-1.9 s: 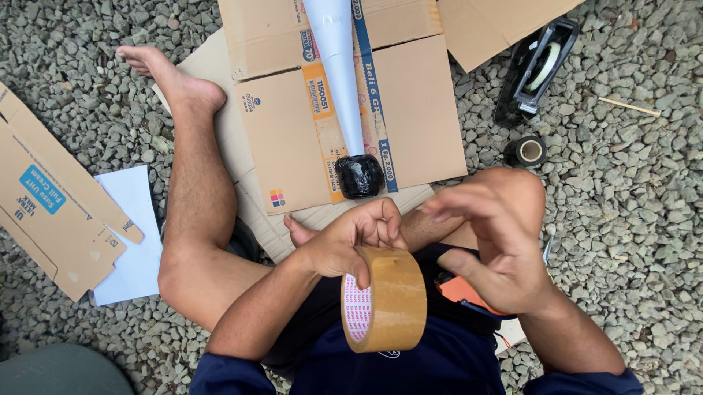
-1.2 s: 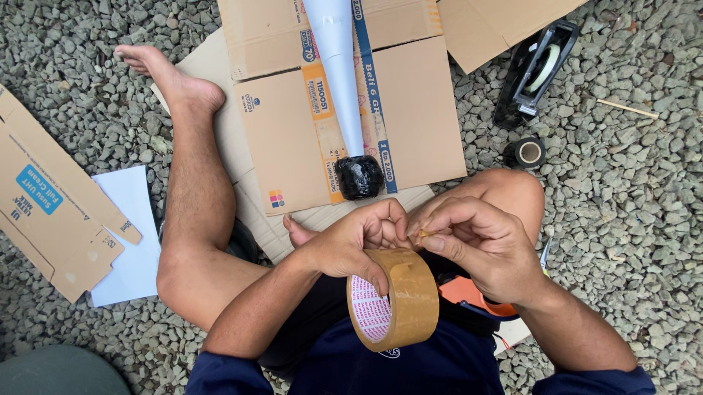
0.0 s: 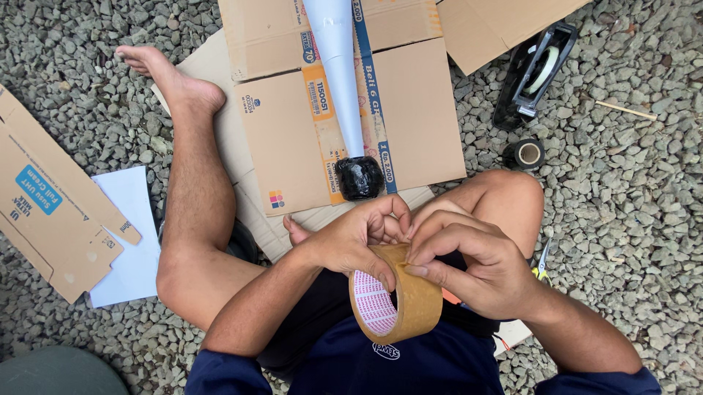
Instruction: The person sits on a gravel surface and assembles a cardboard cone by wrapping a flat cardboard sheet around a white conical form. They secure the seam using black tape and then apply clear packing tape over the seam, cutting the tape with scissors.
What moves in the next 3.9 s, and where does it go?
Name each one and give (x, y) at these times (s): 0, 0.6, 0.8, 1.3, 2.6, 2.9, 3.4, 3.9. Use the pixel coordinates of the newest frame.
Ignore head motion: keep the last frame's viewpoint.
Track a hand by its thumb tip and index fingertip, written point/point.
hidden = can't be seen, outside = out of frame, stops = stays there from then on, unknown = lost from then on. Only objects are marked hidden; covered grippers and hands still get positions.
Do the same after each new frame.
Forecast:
brown packing tape roll: (395, 293) (393, 292) (393, 293) (390, 303) (386, 237) (410, 210) (417, 213) (421, 206)
left hand: (395, 285)/(408, 232) (393, 285)/(408, 230) (392, 288)/(409, 231) (384, 297)/(409, 244) (354, 216)/(381, 198) (409, 235)/(388, 176) (426, 234)/(419, 224) (424, 224)/(430, 210)
right hand: (415, 274)/(418, 262) (417, 271)/(412, 216) (416, 277)/(406, 241) (432, 284)/(433, 287) (459, 288)/(449, 281) (429, 225)/(421, 210) (503, 198)/(519, 147) (408, 244)/(428, 205)

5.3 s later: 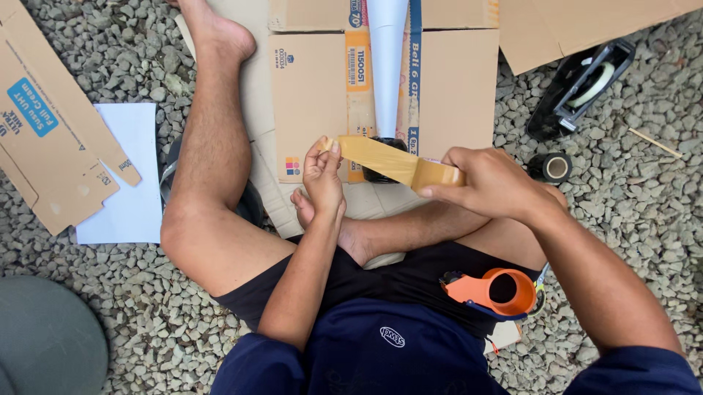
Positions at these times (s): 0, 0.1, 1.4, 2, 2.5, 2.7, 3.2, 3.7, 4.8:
brown packing tape roll: (438, 178) (433, 168) (357, 147) (362, 146) (364, 150) (365, 149) (371, 154) (369, 158) (377, 159)
left hand: (334, 148)/(329, 141) (333, 150)/(327, 143) (344, 156)/(317, 136) (342, 158)/(312, 141) (331, 160)/(325, 146) (323, 161)/(307, 143) (351, 175)/(337, 140) (360, 172)/(344, 140) (363, 171)/(350, 143)
right hand: (427, 194)/(455, 181) (416, 186)/(448, 177) (354, 156)/(379, 147) (360, 156)/(386, 149) (362, 158)/(388, 152) (362, 158)/(388, 150) (366, 167)/(392, 155) (367, 171)/(396, 161) (370, 167)/(406, 164)

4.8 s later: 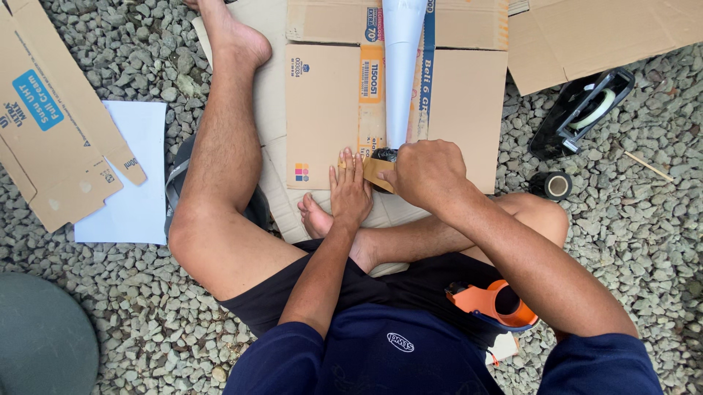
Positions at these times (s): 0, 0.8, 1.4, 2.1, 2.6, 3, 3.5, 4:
brown packing tape roll: (388, 173) (408, 176) (420, 178) (424, 179) (425, 180) (425, 179) (443, 178) (446, 181)
left hand: (367, 182)/(356, 154) (367, 184)/(359, 155) (367, 185)/(360, 153) (368, 193)/(358, 156) (369, 193)/(358, 157) (370, 193)/(358, 156) (371, 196)/(353, 154) (411, 202)/(417, 152)
right hand: (380, 180)/(416, 179) (394, 178)/(426, 173) (405, 181)/(436, 178) (409, 181)/(439, 176) (409, 187)/(438, 181) (411, 186)/(439, 179) (428, 181)/(454, 177) (433, 184)/(456, 182)

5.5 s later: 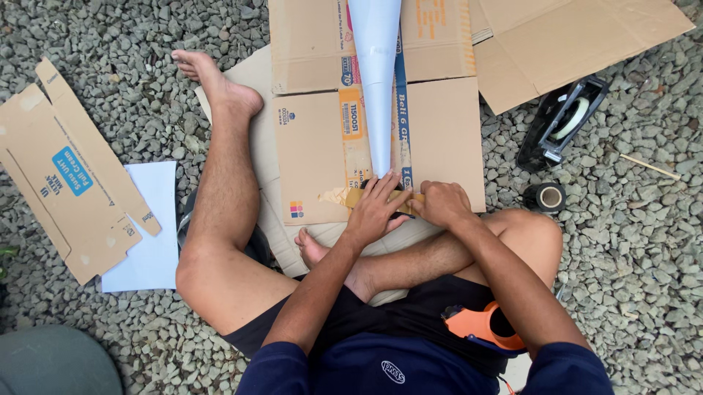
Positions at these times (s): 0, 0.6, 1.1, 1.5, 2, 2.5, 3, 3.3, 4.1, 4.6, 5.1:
brown packing tape roll: (417, 202) (416, 199) (410, 204) (404, 206) (408, 206) (429, 215) (429, 206) (420, 206) (436, 209) stops
left hand: (407, 219)/(411, 186) (346, 126)/(347, 121) (312, 143)/(299, 147) (273, 245)/(269, 237) (399, 228)/(407, 196) (396, 234)/(406, 201) (401, 240)/(408, 197) (405, 234)/(410, 204) (399, 231)/(406, 205) (398, 234)/(405, 206) (398, 240)/(410, 206)
right hand: (411, 203)/(426, 199) (410, 201)/(426, 196) (405, 205)/(420, 200) (400, 207)/(416, 200) (405, 209)/(418, 201) (425, 223)/(431, 212) (425, 210)/(445, 207) (420, 211)/(437, 206) (433, 228)/(442, 198) (439, 230)/(440, 201) (426, 206)/(428, 205)

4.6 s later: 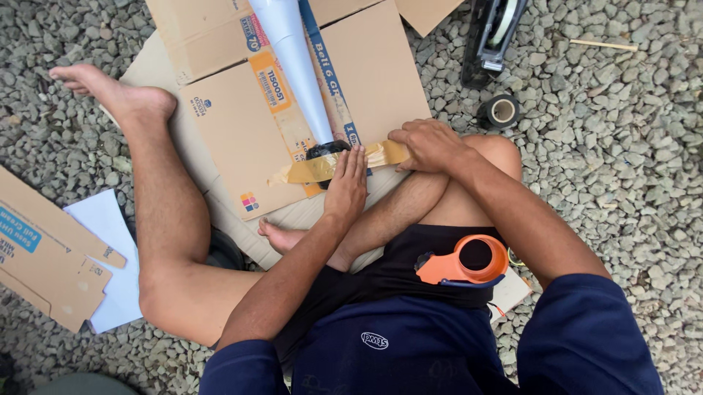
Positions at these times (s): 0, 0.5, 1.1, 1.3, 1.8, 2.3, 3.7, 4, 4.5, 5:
brown packing tape roll: (395, 151) (398, 146) (414, 139) (433, 133) (423, 135) (411, 134) (401, 138) stops
left hand: (364, 186)/(363, 155) (366, 192)/(368, 154) (369, 193)/(369, 152) (370, 186)/(365, 155) (364, 178)/(356, 161) (364, 177)/(357, 157) (367, 187)/(358, 161) (366, 190)/(359, 161) (370, 195)/(360, 158) (369, 202)/(362, 158)
right hand: (401, 170)/(394, 139) (385, 148)/(387, 147) (421, 137)/(423, 131) (409, 153)/(410, 137) (386, 139)/(391, 132) (396, 134)/(398, 129) (394, 135)/(397, 130) (391, 134)/(393, 131) (392, 135)/(392, 124) (426, 151)/(412, 118)

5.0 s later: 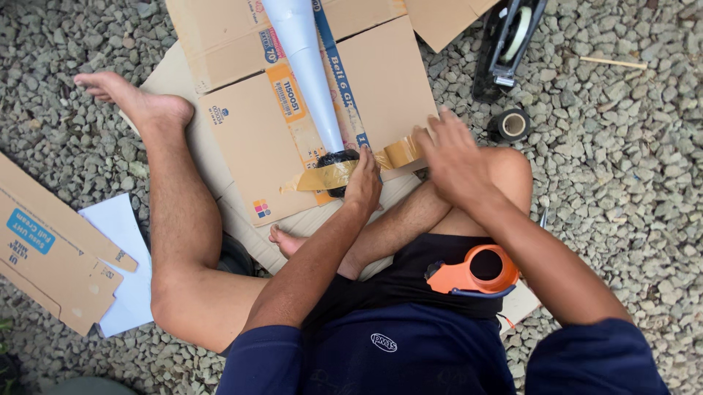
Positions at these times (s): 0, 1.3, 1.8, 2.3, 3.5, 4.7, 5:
brown packing tape roll: (405, 150) (405, 150) (405, 150) (413, 148) (419, 135) (405, 137) (403, 139)
yellow-handled scissors: (543, 221) (540, 245) (541, 241) (541, 242) (413, 192) (411, 184) (413, 184)
left hand: (378, 210)/(371, 167) (379, 210)/(369, 165) (391, 203)/(371, 167) (411, 177)/(394, 140) (413, 155)/(401, 131) (398, 153)/(385, 124) (397, 149)/(384, 121)
right hand: (435, 161)/(423, 129) (525, 268)/(542, 266) (528, 262)/(547, 254) (530, 262)/(544, 258) (407, 204)/(432, 195) (405, 192)/(428, 188) (407, 194)/(431, 184)

